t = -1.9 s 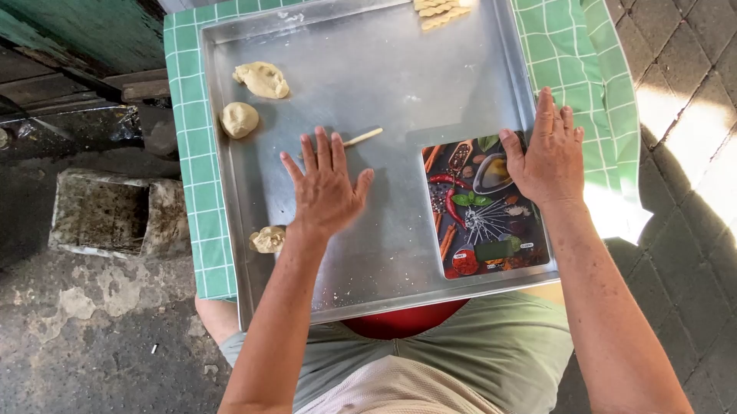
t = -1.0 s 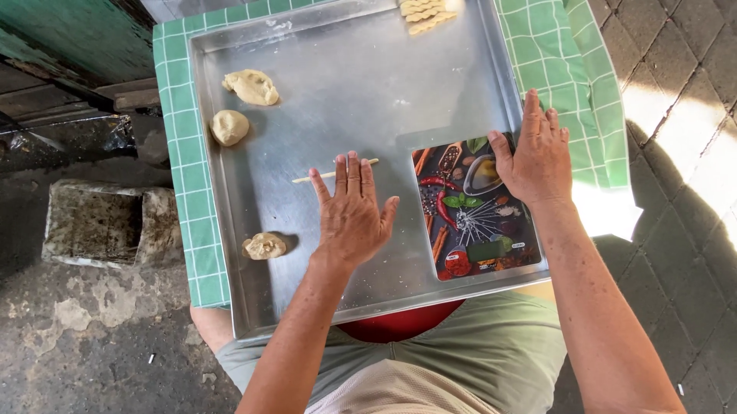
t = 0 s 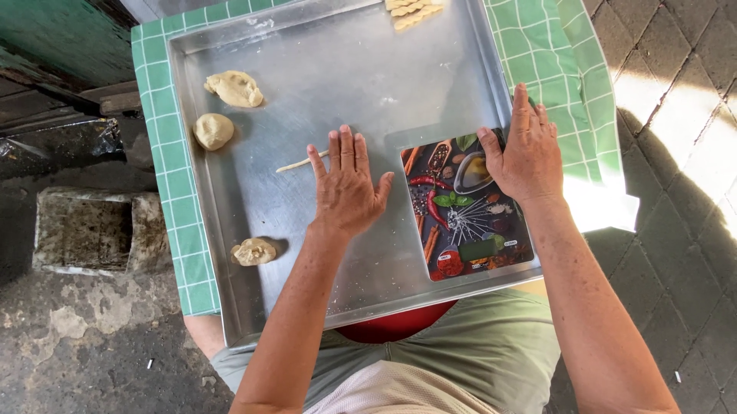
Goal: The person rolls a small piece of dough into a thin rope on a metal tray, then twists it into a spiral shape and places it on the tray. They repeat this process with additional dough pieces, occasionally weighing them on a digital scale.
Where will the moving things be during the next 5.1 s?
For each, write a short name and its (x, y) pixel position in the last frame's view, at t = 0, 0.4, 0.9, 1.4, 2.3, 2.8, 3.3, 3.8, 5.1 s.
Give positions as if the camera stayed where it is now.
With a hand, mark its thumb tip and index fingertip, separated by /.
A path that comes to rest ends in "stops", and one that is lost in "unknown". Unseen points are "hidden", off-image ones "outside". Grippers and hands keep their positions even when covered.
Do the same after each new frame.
thin dough rope: (322, 156) (324, 146) (322, 144) (329, 155) (311, 180) (307, 168) (310, 180) (308, 164) (312, 189)
left hand: (391, 175)/(359, 138) (396, 165)/(363, 119) (372, 162)/(358, 124) (366, 165)/(370, 143) (358, 211)/(348, 177) (373, 186)/(348, 146) (371, 232)/(349, 189) (372, 185)/(346, 147) (383, 224)/(353, 183)

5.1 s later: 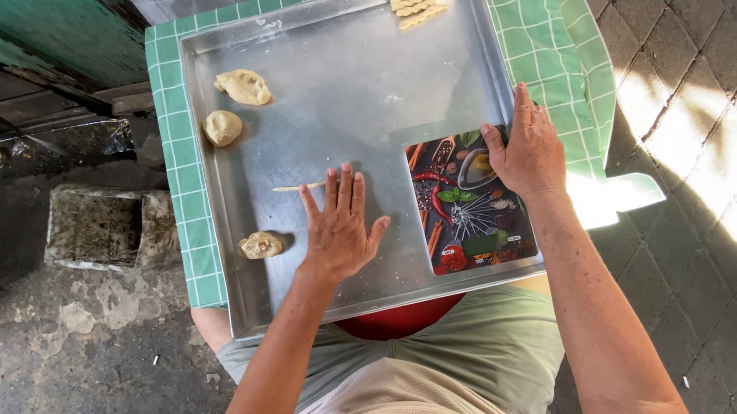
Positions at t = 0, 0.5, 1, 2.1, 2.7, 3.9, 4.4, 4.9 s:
thin dough rope: (319, 184) (322, 171) (325, 204) (327, 184) (329, 181) (334, 153) (340, 137) (338, 168)
left hand: (388, 218)/(359, 179) (394, 185)/(367, 144) (396, 264)/(370, 212) (387, 216)/(367, 176) (396, 210)/(377, 167) (392, 203)/(373, 156) (397, 175)/(380, 131) (355, 198)/(339, 152)

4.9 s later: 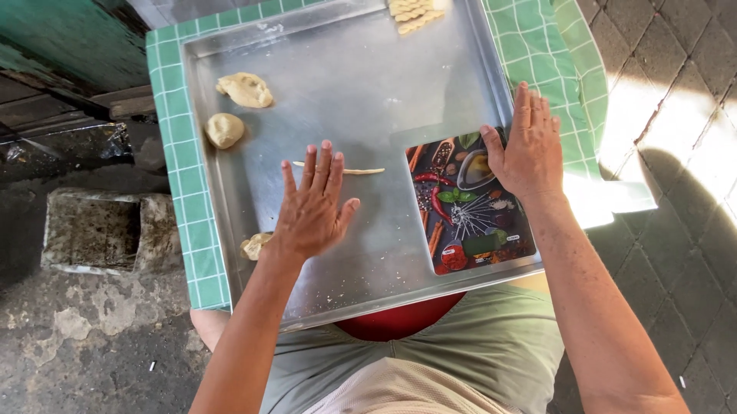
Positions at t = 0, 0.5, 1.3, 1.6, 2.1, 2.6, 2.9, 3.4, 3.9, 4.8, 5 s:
thin dough rope: (339, 171) (336, 188) (336, 203) (339, 196) (336, 195) (339, 197) (338, 207) (342, 201) (337, 203) (335, 200) (332, 211)
left hand: (356, 202)/(340, 156) (346, 238)/(333, 194) (336, 254)/(326, 214) (342, 238)/(326, 197) (336, 228)/(322, 188) (338, 231)/(326, 191) (341, 255)/(330, 212) (344, 243)/(335, 200) (345, 244)/(339, 204) (338, 225)/(328, 186) (339, 257)/(327, 209)
right hand: (480, 127)/(524, 85) (347, 228)/(355, 184) (350, 246)/(348, 203) (351, 237)/(351, 194) (345, 223)/(349, 182) (348, 228)/(349, 187) (351, 252)/(352, 208) (354, 238)/(350, 198) (352, 245)/(345, 201) (341, 226)/(343, 184) (343, 247)/(342, 202)

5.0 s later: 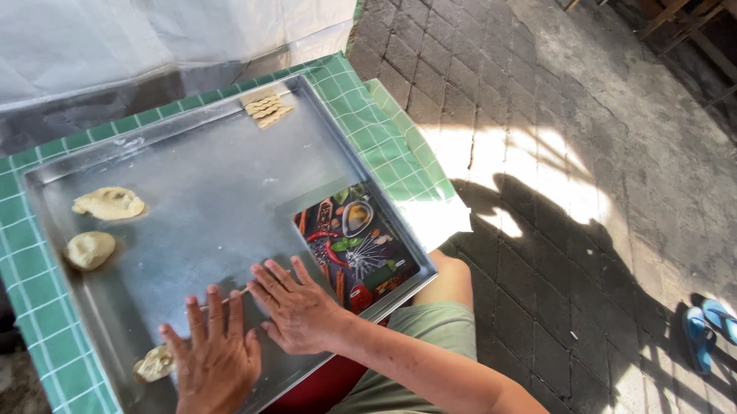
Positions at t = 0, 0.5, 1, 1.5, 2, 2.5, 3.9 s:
thin dough rope: (240, 293) (247, 283) (242, 296) (237, 287) (238, 285) (234, 269) (239, 266)
left hand: (257, 337)/(234, 292) (253, 324)/(239, 286) (230, 345)/(209, 309) (244, 330)/(232, 293) (243, 330)/(234, 292) (241, 307)/(228, 270) (245, 287)/(225, 256)
right hand: (259, 325)/(247, 281) (266, 313)/(254, 272) (271, 324)/(265, 280) (253, 324)/(243, 285) (262, 319)/(246, 283) (257, 301)/(242, 264) (263, 306)/(258, 264)

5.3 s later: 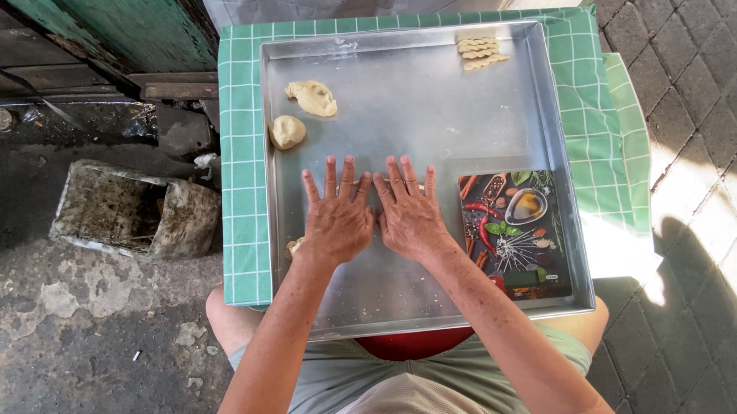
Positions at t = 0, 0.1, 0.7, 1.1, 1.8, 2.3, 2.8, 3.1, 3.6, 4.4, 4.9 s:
thin dough rope: (374, 184) (373, 178) (374, 169) (374, 161) (376, 150) (391, 223) (397, 224) (395, 211) (394, 198) (397, 189) (397, 179)
left hand: (368, 212)/(366, 178) (367, 203)/(364, 171) (365, 194)/(362, 161) (368, 190)/(366, 158) (349, 170)/(350, 143) (352, 227)/(348, 227) (391, 276)/(389, 231) (392, 253)/(387, 210) (390, 240)/(387, 196) (392, 237)/(393, 191) (392, 220)/(391, 176)
right hand: (381, 214)/(376, 177) (380, 207)/(377, 171) (380, 193)/(379, 157) (379, 190)/(376, 156) (395, 167)/(398, 141) (423, 222)/(427, 220) (408, 271)/(400, 231) (399, 247)/(400, 209) (396, 233)/(396, 194) (398, 231)/(398, 193) (398, 213)/(403, 174)

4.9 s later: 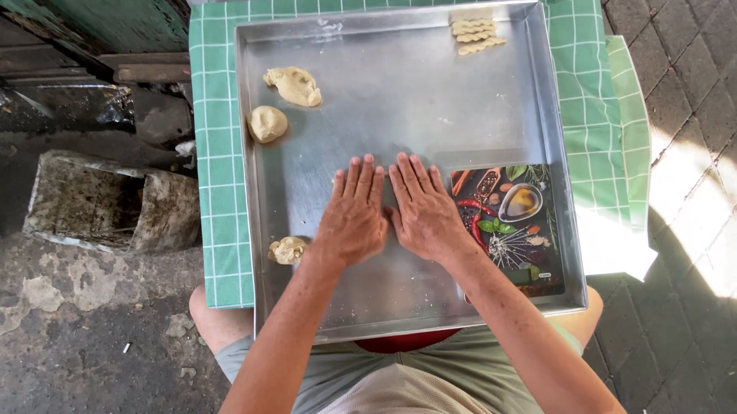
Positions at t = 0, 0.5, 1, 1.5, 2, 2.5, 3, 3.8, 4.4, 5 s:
thin dough rope: (386, 175) (385, 164) (385, 150) (385, 139) (384, 126) (386, 121) (396, 205) (382, 227) (389, 244) (388, 234)
left hand: (381, 218)/(379, 171) (380, 207)/(378, 162) (378, 187)/(373, 141) (375, 180)/(375, 132) (376, 174)/(375, 129) (352, 130)/(349, 127) (347, 218)/(359, 195) (353, 226)/(341, 228) (374, 283)/(380, 240) (381, 272)/(380, 225)
right hand: (387, 211)/(392, 170) (388, 200)/(390, 160) (387, 184)/(393, 142) (389, 175)/(392, 131) (388, 171)/(390, 127) (413, 131)/(416, 121) (421, 232)/(423, 228) (423, 244)/(430, 240) (393, 292)/(395, 247) (393, 276)/(392, 230)

